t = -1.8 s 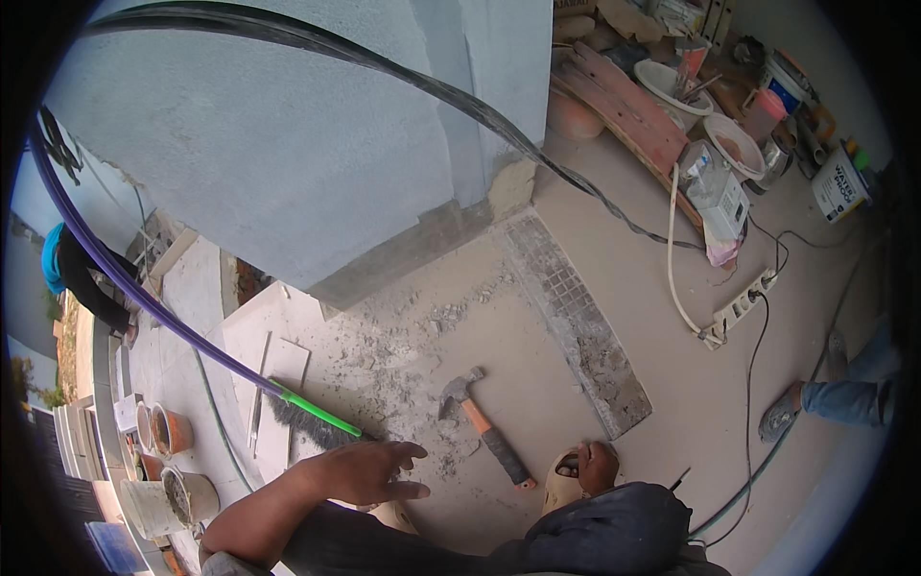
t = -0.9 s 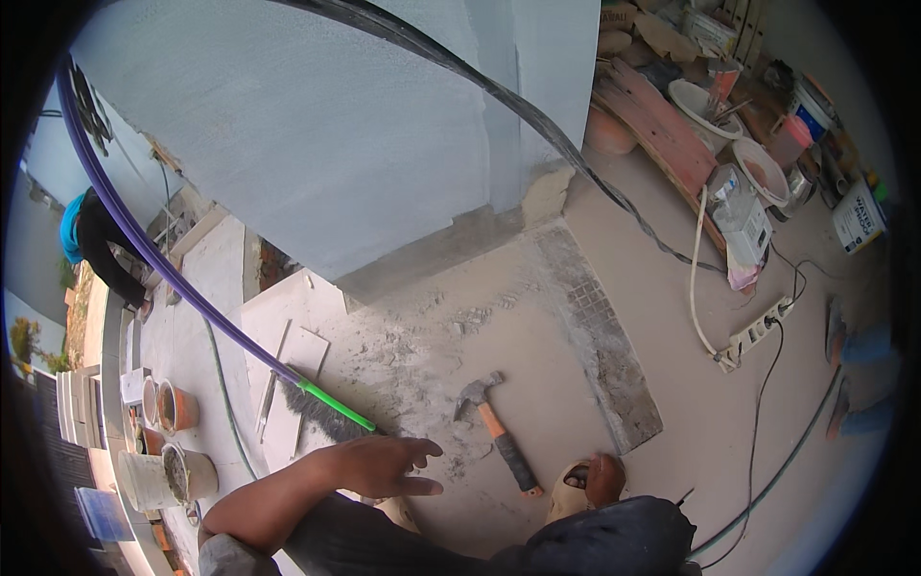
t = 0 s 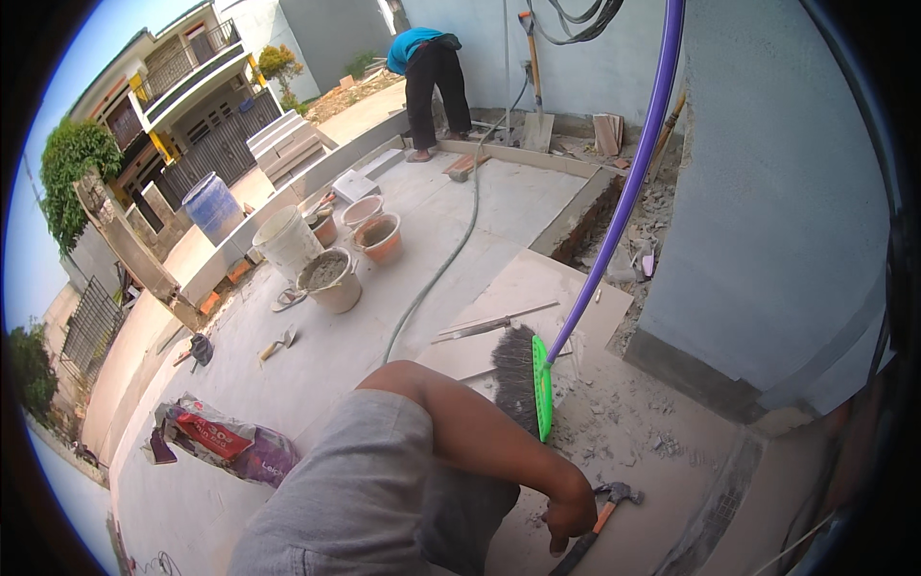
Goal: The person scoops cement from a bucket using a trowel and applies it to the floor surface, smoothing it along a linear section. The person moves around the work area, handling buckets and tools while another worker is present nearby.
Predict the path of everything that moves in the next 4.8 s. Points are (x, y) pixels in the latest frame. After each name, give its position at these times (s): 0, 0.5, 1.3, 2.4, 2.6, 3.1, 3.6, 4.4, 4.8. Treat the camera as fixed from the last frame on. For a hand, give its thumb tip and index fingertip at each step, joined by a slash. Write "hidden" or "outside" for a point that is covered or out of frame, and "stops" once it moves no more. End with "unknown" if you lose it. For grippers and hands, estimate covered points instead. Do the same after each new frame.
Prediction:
left hand: (552, 554)/(552, 524) (553, 551)/(591, 541) (577, 541)/(579, 519) (571, 538)/(561, 510) (568, 534)/(563, 503) (554, 536)/(568, 504) (556, 533)/(564, 501) (560, 537)/(569, 507) (576, 537)/(567, 507)
right hand: outside outside (590, 542)/(600, 529) (704, 534)/(716, 528) (699, 538)/(712, 529) (689, 538)/(704, 533) (689, 532)/(704, 528) (687, 535)/(709, 529) (698, 529)/(717, 521)

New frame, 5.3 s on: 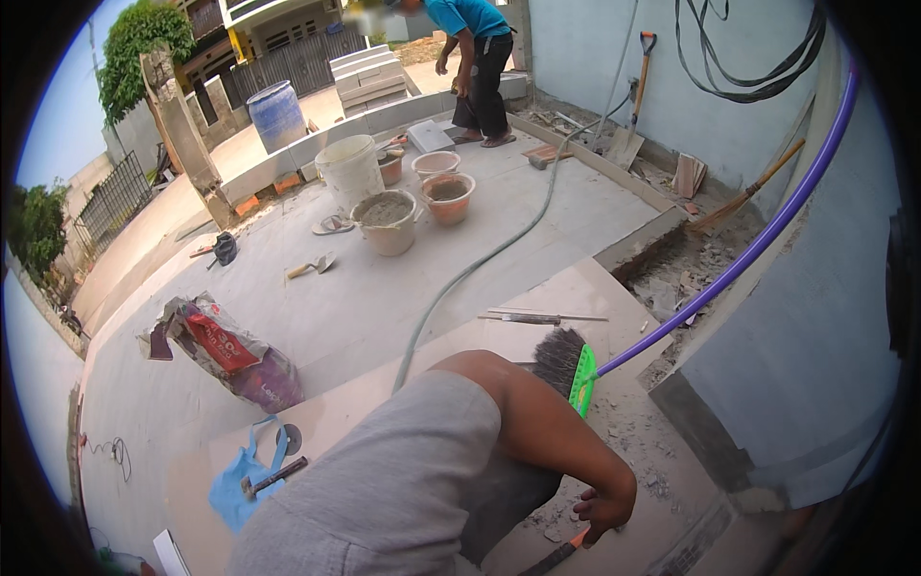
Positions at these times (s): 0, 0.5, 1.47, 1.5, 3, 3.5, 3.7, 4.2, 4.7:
left hand: (577, 546)/(578, 518) (575, 549)/(579, 519) (488, 566)/(493, 556) (477, 565)/(481, 553) (390, 48)/(425, 53) outside outside (284, 49)/(292, 46) (292, 48)/(297, 46)
right hand: outside/(663, 574) outside/(658, 574) outside outside (454, 384)/(494, 382) (455, 317)/(491, 315) (458, 287)/(490, 288) (369, 246)/(398, 246) (305, 183)/(316, 191)

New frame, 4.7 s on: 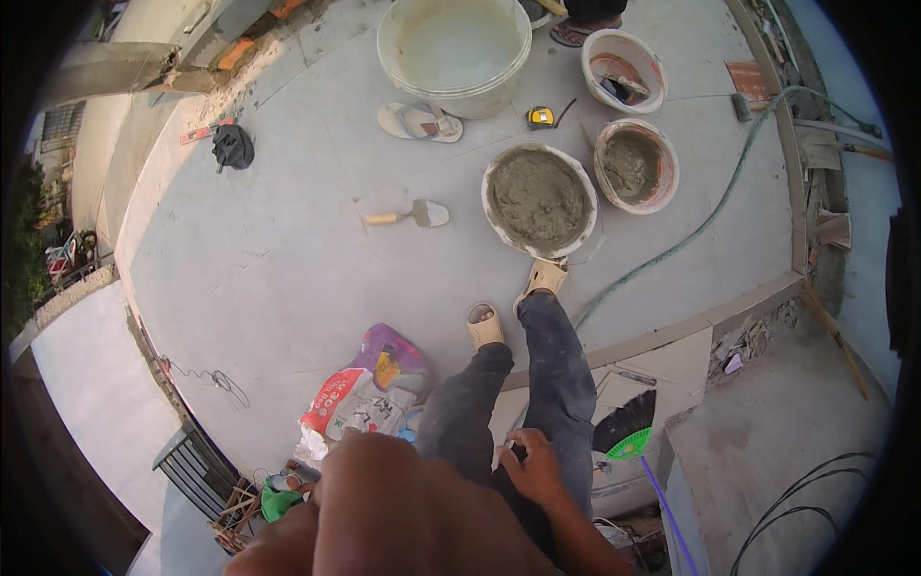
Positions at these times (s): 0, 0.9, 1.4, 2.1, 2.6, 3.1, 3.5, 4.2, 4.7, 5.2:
right hand: (500, 451)/(510, 438) (549, 390)/(546, 393) (521, 388)/(511, 387) (430, 408)/(421, 404) (442, 404)/(429, 393) (446, 388)/(444, 384) (438, 385)/(436, 376) (413, 362)/(414, 353) (427, 361)/(434, 362) (417, 358)/(419, 356)

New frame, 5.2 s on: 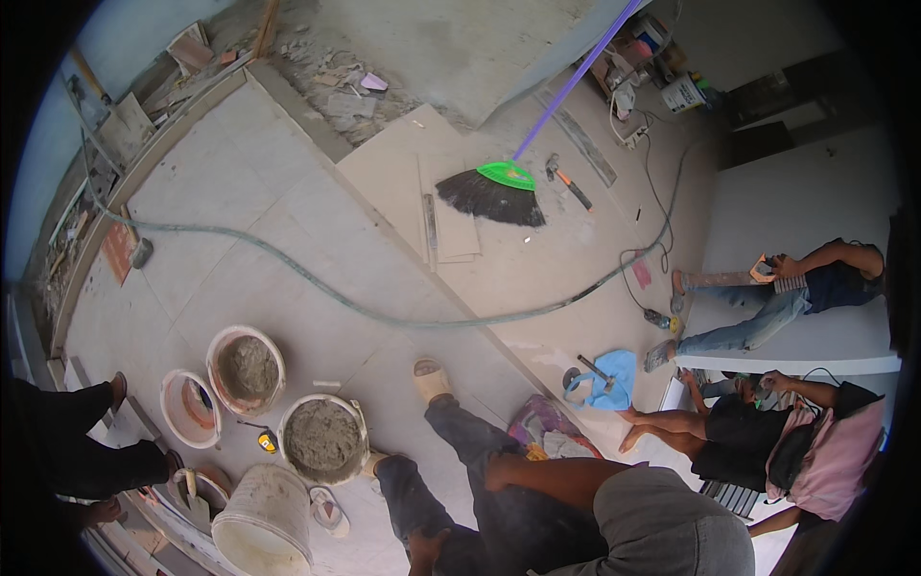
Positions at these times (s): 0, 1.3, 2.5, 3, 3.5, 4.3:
white and orange bucket with a brush inside: (190, 409) (190, 409) (191, 407) (196, 437) (342, 472) (638, 358)
left hand: (449, 531)/(421, 529) (463, 527)/(440, 521) (211, 413)/(219, 409) (219, 470)/(222, 468) (344, 519)/(337, 512) (590, 407)/(579, 397)
right hand: (492, 485)/(495, 471) (501, 475)/(512, 439) (501, 488)/(521, 454) (486, 492)/(509, 466) (444, 516)/(441, 487) (614, 432)/(625, 404)

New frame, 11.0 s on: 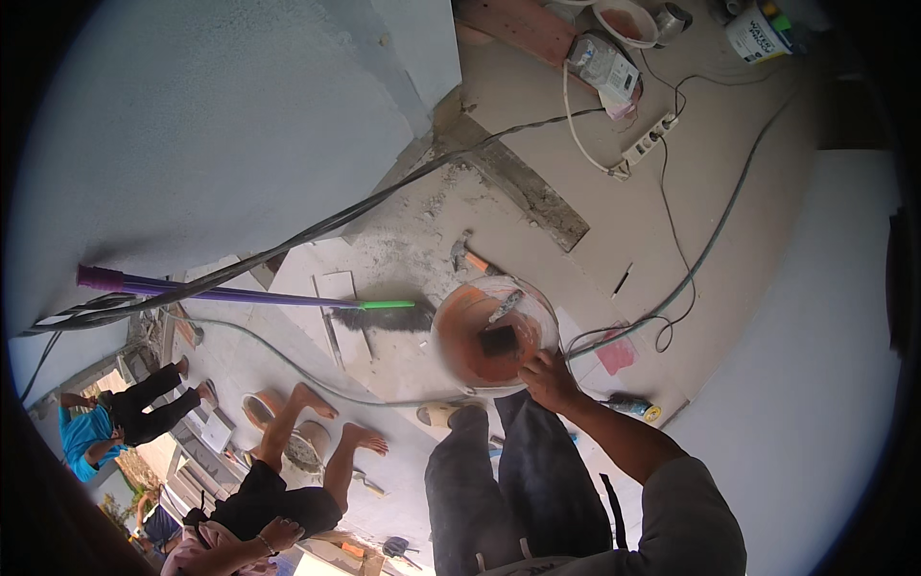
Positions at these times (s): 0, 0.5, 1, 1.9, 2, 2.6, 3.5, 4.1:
white and orange bucket with a brush inside: (495, 336) (514, 387) (485, 404) (388, 437) (383, 437) (299, 397) (235, 343) (235, 343)
right hand: (528, 381)/(526, 379) (543, 450)/(532, 441) (515, 477)/(493, 462) (348, 480)/(353, 466) (340, 478)/(344, 464) (239, 445)/(240, 442) (250, 381)/(263, 369) (315, 523)/(326, 507)

